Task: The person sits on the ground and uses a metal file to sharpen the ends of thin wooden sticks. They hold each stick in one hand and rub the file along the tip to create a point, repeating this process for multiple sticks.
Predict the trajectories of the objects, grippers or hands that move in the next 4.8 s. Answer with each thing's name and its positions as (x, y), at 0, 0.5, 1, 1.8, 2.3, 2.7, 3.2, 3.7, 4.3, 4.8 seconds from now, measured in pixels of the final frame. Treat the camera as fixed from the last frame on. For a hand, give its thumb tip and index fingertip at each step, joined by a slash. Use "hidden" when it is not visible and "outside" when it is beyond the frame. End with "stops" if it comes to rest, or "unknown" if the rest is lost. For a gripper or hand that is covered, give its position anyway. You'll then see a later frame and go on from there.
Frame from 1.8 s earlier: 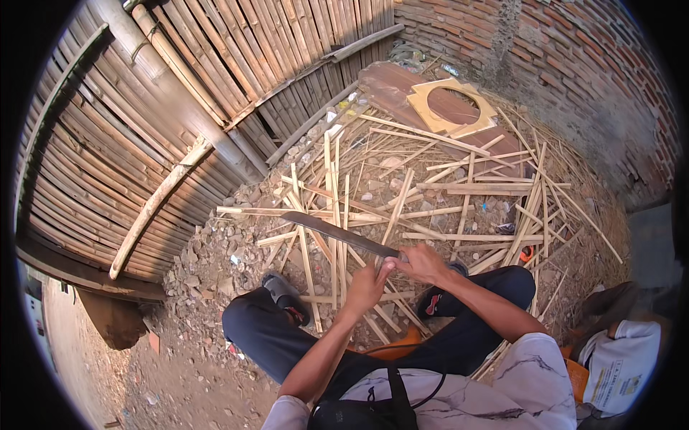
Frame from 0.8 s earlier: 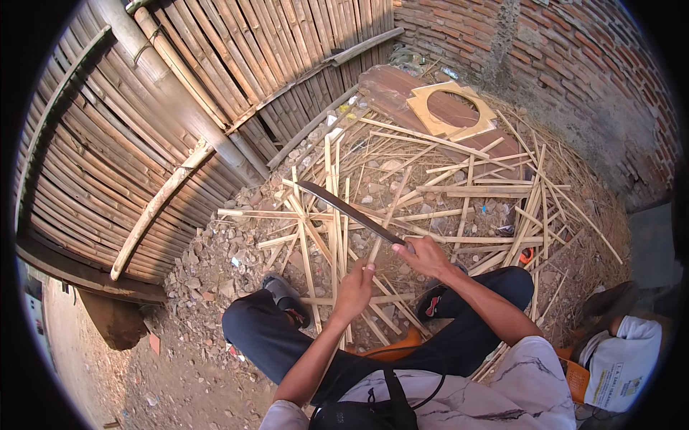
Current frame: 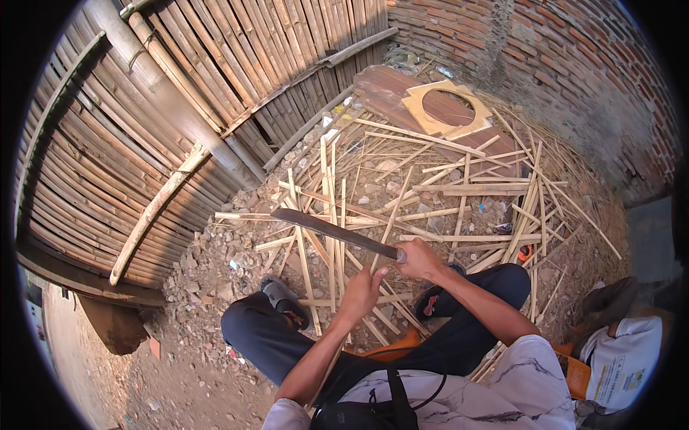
long dark machete: (342, 233) (358, 216) (360, 209) (375, 191) (394, 175) (396, 156) (329, 246) (344, 224) (340, 229) (336, 233)
thin bamboo strip: (376, 260) (374, 265) (371, 266) (365, 281) (350, 299) (332, 275) (368, 268) (367, 277) stops
left hand: (382, 268)/(373, 277) (380, 274)/(373, 278) (375, 277)/(366, 286) (369, 291)/(360, 290) (352, 309)/(343, 310) (331, 292)/(331, 293) (374, 283)/(361, 288) (368, 285)/(362, 293) stops
right hand: (398, 261)/(397, 254) (403, 257)/(403, 253) (406, 254)/(405, 249) (411, 240)/(413, 236) (429, 219)/(430, 213) (419, 206)/(424, 228) (379, 275)/(393, 267) (385, 259)/(398, 261) (382, 264)/(395, 264) (384, 258)/(398, 259)

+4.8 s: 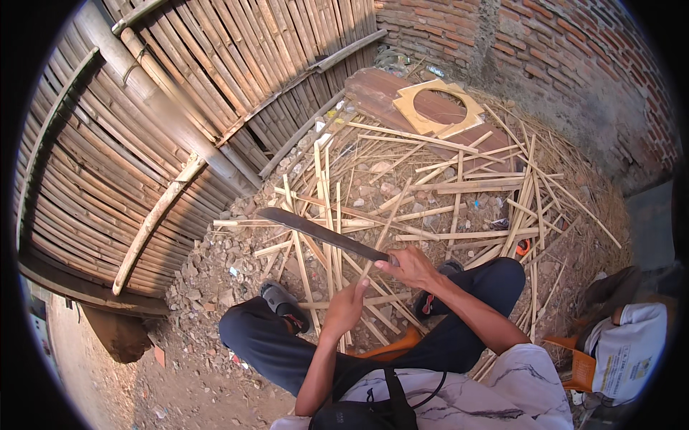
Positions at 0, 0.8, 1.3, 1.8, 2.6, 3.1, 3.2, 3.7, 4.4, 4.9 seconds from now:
long dark machete: (329, 235) (328, 242) (327, 244) (343, 221) (329, 241) (339, 224) (374, 177) (467, 152) (430, 160) (389, 168)
thin bamboo strip: (364, 274) (363, 277) (360, 282) (353, 289) (356, 287) (348, 296) (340, 312) (165, 181) (309, 205) (366, 224)
left hand: (364, 281)/(362, 294) (361, 285)/(359, 307) (360, 290)/(357, 310) (355, 299)/(351, 320) (358, 294)/(352, 314) (349, 305)/(341, 326) (342, 320)/(334, 342) (166, 229)/(171, 254) (314, 204)/(324, 201) (377, 237)/(380, 227)
right hand: (377, 259)/(392, 259) (375, 266)/(390, 264) (376, 262)/(389, 257) (383, 251)/(392, 249) (379, 263)/(394, 260) (382, 252)/(395, 249) (403, 215)/(416, 227) (448, 190)/(452, 209) (411, 213)/(409, 208) (385, 233)/(380, 223)

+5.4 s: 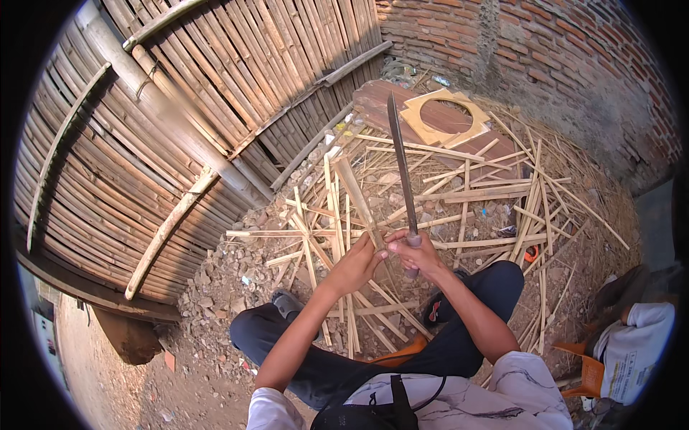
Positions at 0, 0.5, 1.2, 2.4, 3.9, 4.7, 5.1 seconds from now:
long dark machete: (404, 172) (394, 174) (393, 177) (388, 191) (373, 230) (372, 219) (376, 226)
thin bamboo strip: (376, 236) (378, 233) (379, 233) (380, 229) (368, 244) (361, 233) (361, 237)
left hand: (384, 255)/(379, 239) (372, 228)/(356, 204) (354, 206)/(354, 205) (363, 177)/(362, 150) (345, 192)/(345, 169) (333, 186)/(338, 171) (329, 188)/(335, 177)
right hand: (391, 245)/(388, 243) (387, 251)/(388, 248) (388, 252)/(389, 249) (413, 245)/(397, 278) (391, 259)/(389, 288) (373, 285)/(385, 294) (375, 292)/(388, 298)

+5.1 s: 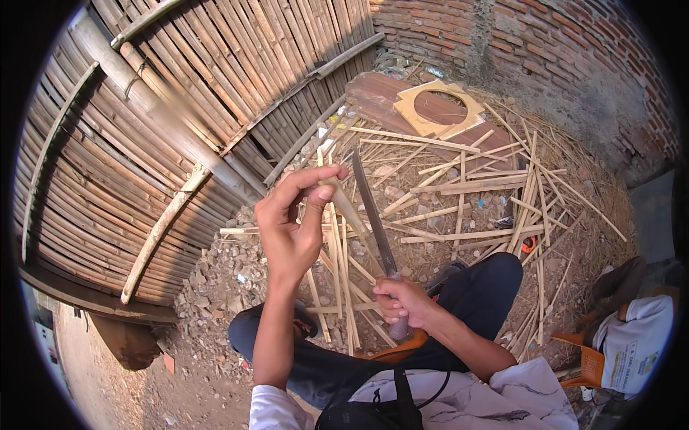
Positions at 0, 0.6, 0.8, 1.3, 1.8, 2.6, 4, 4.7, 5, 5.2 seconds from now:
long dark machete: (375, 220) (368, 197) (368, 189) (369, 205) (378, 234) (388, 238) (368, 231) (373, 260) (377, 240) (376, 213)
thin bamboo strip: (363, 234) (367, 236) (370, 236) (366, 235) (361, 236) (360, 226) (351, 238) (331, 244) (338, 235) (342, 222)
left hand: (327, 183)/(334, 171) (337, 191)/(344, 176) (343, 193)/(351, 175) (338, 195)/(347, 179) (329, 196)/(334, 182) (336, 185)/(336, 167) (326, 196)/(322, 179) (248, 174)/(279, 186) (260, 153)/(283, 180) (266, 145)/(287, 173)
right hand: (376, 288)/(389, 295) (375, 282)/(392, 289) (373, 280)/(387, 287) (374, 284)/(390, 286) (380, 292)/(390, 296) (378, 296)/(387, 300) (373, 301)/(382, 302) (371, 305)/(377, 307) (371, 293)/(375, 298) (370, 276)/(375, 282)

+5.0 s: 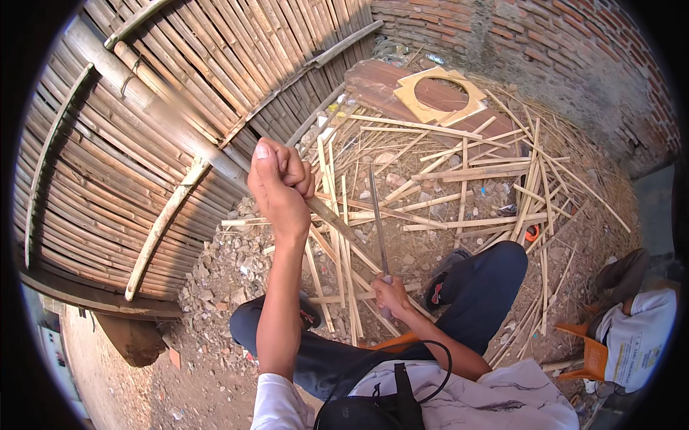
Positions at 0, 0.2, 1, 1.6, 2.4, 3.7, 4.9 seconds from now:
long dark machete: (379, 228) (377, 201) (374, 233) (362, 216) (354, 204) (352, 204) (384, 216)
thin bamboo strip: (336, 223) (339, 209) (337, 193) (333, 194) (331, 194) (323, 197) (322, 201)
left hand: (254, 141)/(278, 168) (259, 133)/(282, 161) (287, 111)/(299, 140) (280, 114)/(291, 142) (277, 118)/(290, 146) (272, 127)/(281, 156) (271, 128)/(281, 158)
right hand: (373, 282)/(377, 287) (372, 265)/(377, 270) (374, 276)/(379, 279) (365, 262)/(370, 269) (358, 262)/(364, 265) (360, 260)/(368, 262) (379, 267)/(386, 272)

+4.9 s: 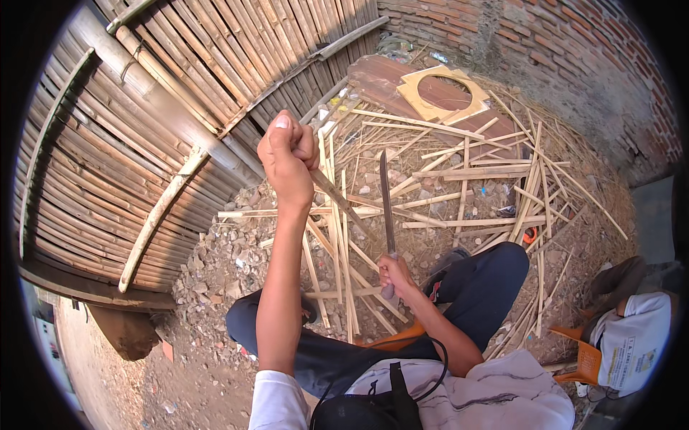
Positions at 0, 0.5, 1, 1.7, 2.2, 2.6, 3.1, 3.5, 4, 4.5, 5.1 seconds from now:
long dark machete: (388, 212) (381, 223) (396, 244) (382, 211) (380, 230) (377, 213) (368, 199) (378, 226) (379, 229) (382, 241) (384, 242)
thin bamboo strip: (334, 193) (339, 193) (334, 195) (347, 199) (353, 194) (354, 195) (353, 194) (348, 191) stops
left hand: (284, 114)/(292, 147) (289, 114)/(293, 146) (274, 114)/(285, 144) (304, 111)/(311, 144) (310, 120)/(310, 153) (311, 135)/(317, 173) (312, 132)/(319, 170) (313, 118)/(324, 155) (299, 120)/(312, 154) (291, 121)/(304, 152) (293, 128)/(305, 160)
right hand: (380, 263)/(387, 268) (377, 270)/(384, 274) (382, 277)/(387, 281) (377, 264)/(384, 268) (378, 271)/(384, 274) (369, 265)/(377, 267) (367, 262)/(374, 266) (373, 269)/(379, 271) (372, 273)/(378, 276) (378, 279)/(383, 282) (383, 280)/(387, 282)

